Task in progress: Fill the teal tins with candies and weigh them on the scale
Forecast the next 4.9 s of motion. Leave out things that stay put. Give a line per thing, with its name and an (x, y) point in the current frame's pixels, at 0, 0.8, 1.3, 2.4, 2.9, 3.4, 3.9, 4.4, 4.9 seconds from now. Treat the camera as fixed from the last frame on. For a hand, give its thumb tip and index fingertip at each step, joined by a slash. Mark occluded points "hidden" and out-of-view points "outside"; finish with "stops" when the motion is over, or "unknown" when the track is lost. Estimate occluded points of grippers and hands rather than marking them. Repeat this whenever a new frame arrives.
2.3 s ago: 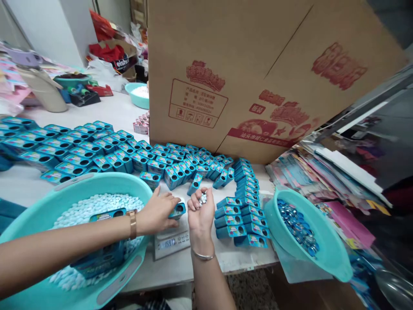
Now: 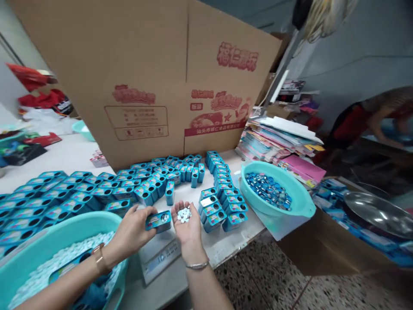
teal candy tin: (159, 221) (137, 234) (140, 232) (207, 188) stops
teal candy tin: hidden hidden hidden hidden hidden (201, 164) (150, 239) (151, 228) (151, 228)
teal candy tin: hidden hidden hidden hidden hidden (196, 169) (158, 224) (103, 214) (90, 240)
handful of white candies: (184, 214) (185, 217) (169, 209) (266, 243) (266, 245) (266, 247) (238, 249) (228, 236) (189, 220)
left hand: (154, 226)/(159, 214) (130, 243)/(124, 208) (141, 242)/(141, 214) (202, 180)/(207, 177) (195, 177)/(207, 174) (193, 172)/(203, 156) (144, 247)/(160, 222) (85, 235)/(111, 194) (79, 248)/(95, 229)
right hand: (191, 204)/(189, 205) (188, 203)/(187, 207) (172, 194)/(170, 199) (270, 229)/(270, 233) unknown

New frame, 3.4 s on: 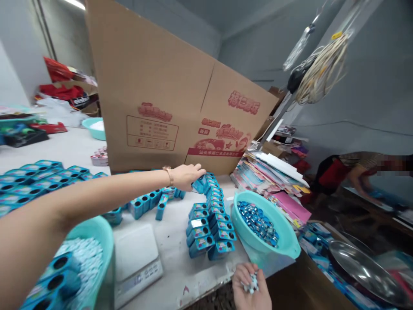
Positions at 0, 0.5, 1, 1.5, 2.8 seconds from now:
teal candy tin: (201, 183) (134, 254) (138, 241) (138, 241) (60, 224)
teal candy tin: (196, 187) (145, 238) (102, 214) (70, 243) (54, 247)
handful of white candies: (252, 282) (225, 278) (216, 263) (180, 238) (102, 240)
left hand: (192, 190)/(204, 177) (128, 261)/(148, 235) (84, 232)/(117, 195) (59, 249)/(80, 230) (53, 233)/(72, 213)
right hand: (254, 268)/(256, 271) (229, 260)/(231, 264) (218, 246)/(219, 250) (184, 223)/(182, 227) (120, 218)/(108, 224)

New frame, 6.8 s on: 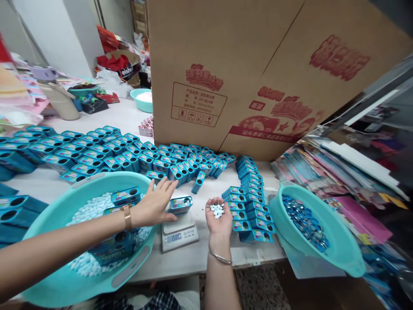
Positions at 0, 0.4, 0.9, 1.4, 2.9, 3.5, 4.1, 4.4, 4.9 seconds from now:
teal candy tin: (180, 205) (183, 205) (162, 188) (164, 188) (183, 203) stops
handful of white candies: (217, 209) (209, 210) (171, 195) (172, 196) (207, 192) (199, 193) stops
left hand: (176, 217)/(179, 182) (180, 211)/(182, 202) (153, 192)/(171, 184) (159, 191)/(173, 185) (184, 216)/(189, 186) (191, 209)/(198, 193) (189, 209)/(196, 195) stops
right hand: (225, 202)/(224, 202) (216, 203)/(216, 202) (181, 182)/(177, 184) (182, 184)/(179, 185) (214, 180)/(210, 184) (212, 180)/(205, 183) stops

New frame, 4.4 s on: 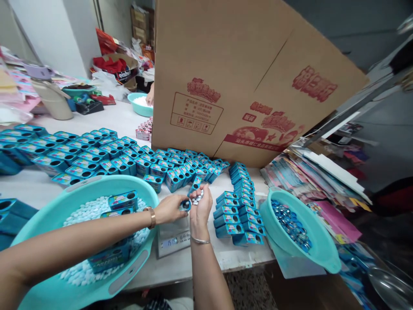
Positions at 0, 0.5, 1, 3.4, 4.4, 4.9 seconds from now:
teal candy tin: (185, 205) (184, 205) (180, 209) (181, 208) (220, 174) (229, 188)
handful of white candies: (197, 198) (199, 196) (232, 203) hidden (255, 256) (273, 270)
left hand: (187, 213)/(193, 201) (188, 214)/(192, 202) (178, 213)/(179, 188) (210, 228)/(209, 232) (223, 178)/(224, 170) unknown
right hand: (209, 185)/(202, 188) (208, 185)/(203, 188) (234, 195)/(235, 200) unknown

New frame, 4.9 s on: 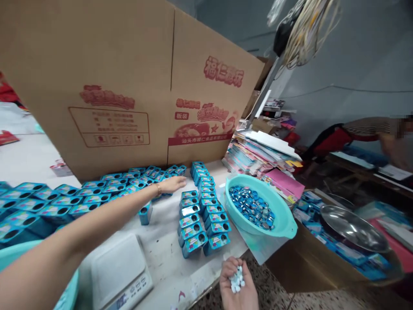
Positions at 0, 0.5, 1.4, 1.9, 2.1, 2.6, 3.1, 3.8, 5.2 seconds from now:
teal candy tin: (145, 213) (141, 222) (103, 279) (87, 275) (87, 275) (96, 273) hidden hidden (189, 188)
handful of white candies: (237, 279) (205, 284) (176, 290) (171, 265) (160, 258) (146, 249) (142, 253) (135, 269) (240, 269)
right hand: (239, 262)/(242, 265) (208, 260)/(211, 264) (177, 267)/(182, 269) (174, 244)/(175, 247) (165, 237)/(165, 241) (153, 229)/(151, 234) (151, 235)/(147, 237) (144, 247)/(142, 249) (237, 257)/(245, 257)

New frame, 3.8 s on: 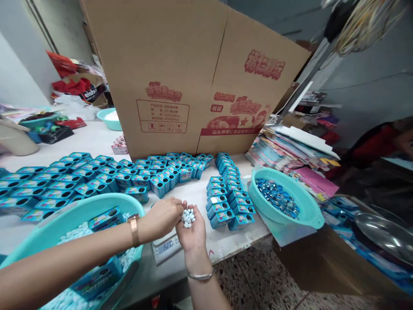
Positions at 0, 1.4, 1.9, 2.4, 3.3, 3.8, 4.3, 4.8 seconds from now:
teal candy tin: hidden hidden hidden (202, 171) (173, 223) (160, 213) (160, 213) (187, 194)
teal candy tin: hidden hidden hidden (201, 175) (154, 231) hidden hidden hidden
handful of white candies: (188, 217) (264, 239) (262, 238) (260, 238) (229, 233) (210, 217) (197, 206) (245, 228)
left hand: (180, 214)/(180, 217) (223, 170)/(222, 166) (207, 167)/(205, 162) (204, 170)/(205, 160) (170, 226)/(174, 214) unknown
right hand: (193, 205)/(192, 205) (262, 230)/(269, 231) unknown

